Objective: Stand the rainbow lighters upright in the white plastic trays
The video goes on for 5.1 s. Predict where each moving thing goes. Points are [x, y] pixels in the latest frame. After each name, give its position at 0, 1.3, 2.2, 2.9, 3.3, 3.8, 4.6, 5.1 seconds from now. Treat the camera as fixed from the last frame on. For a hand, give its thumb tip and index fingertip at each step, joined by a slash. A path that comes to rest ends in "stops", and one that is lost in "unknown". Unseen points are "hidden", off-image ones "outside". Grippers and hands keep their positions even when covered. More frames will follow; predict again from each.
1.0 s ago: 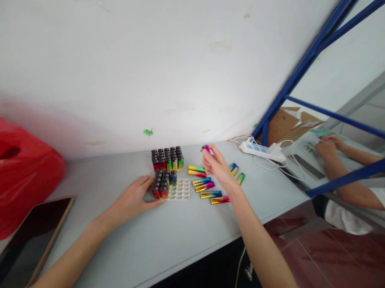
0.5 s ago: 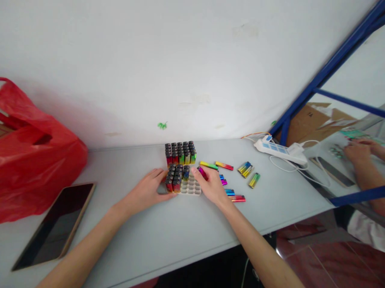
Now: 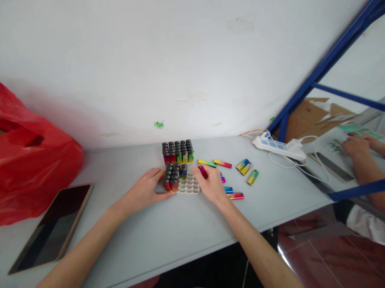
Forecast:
magenta and gold lighter: [203, 172] [184, 176] stops
blue and gold lighter: [216, 177] [216, 177] [210, 178] [214, 165] [201, 164] [203, 172] [203, 169] [191, 180]
right hand: [193, 167]/[203, 179] [180, 179]/[187, 182] [219, 177]/[215, 173] [215, 158]/[215, 155] [199, 155]/[196, 159] [194, 168]/[203, 179] [194, 166]/[200, 175] [187, 177]/[199, 185]

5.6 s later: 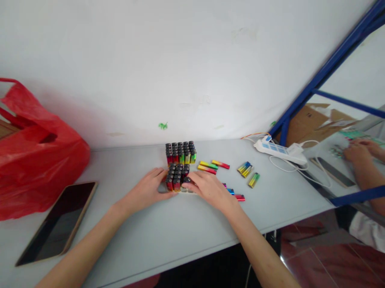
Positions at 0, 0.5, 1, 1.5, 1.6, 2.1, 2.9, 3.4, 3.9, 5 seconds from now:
green and gold lighter: [254, 180] [254, 180] [254, 178] [241, 156] [224, 152] [209, 163] [205, 164] [193, 183] [187, 183] [183, 186]
blue and gold lighter: [243, 167] [243, 167] [243, 167] [243, 167] [243, 167] [243, 167] [243, 167] [243, 167] [243, 167] [233, 157]
right hand: [181, 186]/[188, 186] [180, 186]/[193, 189] [249, 175]/[254, 171] [235, 155]/[239, 144] [218, 150]/[219, 143] [198, 159]/[207, 173] [197, 163]/[201, 172] [191, 186]/[191, 185] [180, 186]/[192, 189] [233, 149]/[233, 145]

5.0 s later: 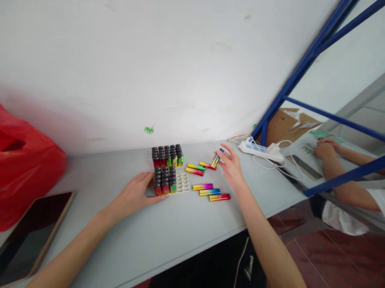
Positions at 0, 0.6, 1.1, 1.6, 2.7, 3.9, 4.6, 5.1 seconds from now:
blue and gold lighter: [217, 158] [195, 169] [193, 172] [188, 168] [177, 173] stops
red and gold lighter: [206, 165] [206, 165] [206, 165] [206, 165] [206, 166] [191, 171] stops
right hand: [218, 151]/[219, 147] [184, 166]/[195, 178] [183, 168]/[193, 179] [182, 168]/[185, 175] [208, 163]/[208, 161] [183, 170]/[191, 179] [182, 169]/[190, 178] [183, 171]/[188, 177]

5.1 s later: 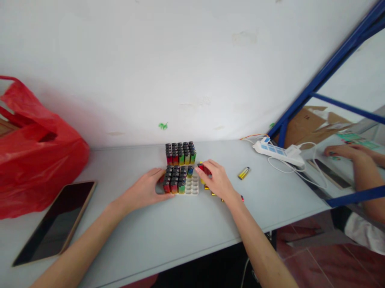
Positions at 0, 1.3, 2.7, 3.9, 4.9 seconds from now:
red and gold lighter: [203, 170] [191, 173] stops
red and gold lighter: [239, 198] [239, 198] [243, 172] [214, 172] [191, 177]
right hand: [196, 168]/[201, 175] [235, 190]/[232, 187] [238, 165]/[234, 167] [204, 167]/[207, 178] [188, 181]/[195, 183]

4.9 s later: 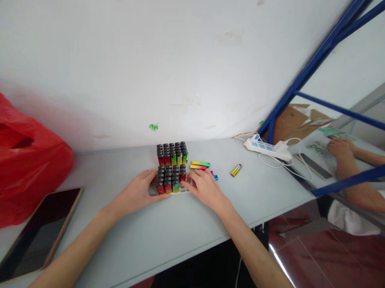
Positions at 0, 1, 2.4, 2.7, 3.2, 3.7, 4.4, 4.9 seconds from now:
silver and gold lighter: [236, 170] [208, 161] [198, 172] [189, 180] [182, 182] stops
right hand: [181, 181]/[188, 183] [203, 159]/[205, 167] [194, 172]/[195, 179] [189, 176]/[194, 186] [197, 173]/[196, 177] [208, 166]/[206, 163] [207, 165]/[209, 163] [203, 155]/[201, 154]

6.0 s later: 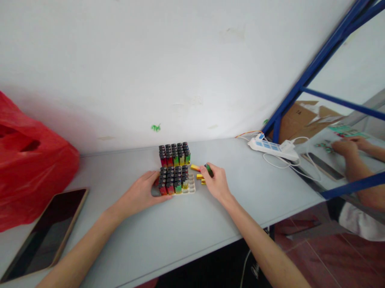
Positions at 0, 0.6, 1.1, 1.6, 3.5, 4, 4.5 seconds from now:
green and gold lighter: [209, 170] [205, 168] [186, 187] [180, 189] stops
red and gold lighter: [197, 167] [197, 167] [197, 167] [196, 170] [204, 165] [209, 170] [207, 171]
right hand: [199, 166]/[208, 178] [198, 167]/[198, 171] [189, 183]/[190, 185] [199, 172]/[200, 179] [200, 161]/[201, 167] [201, 166]/[209, 177] [198, 167]/[205, 178]

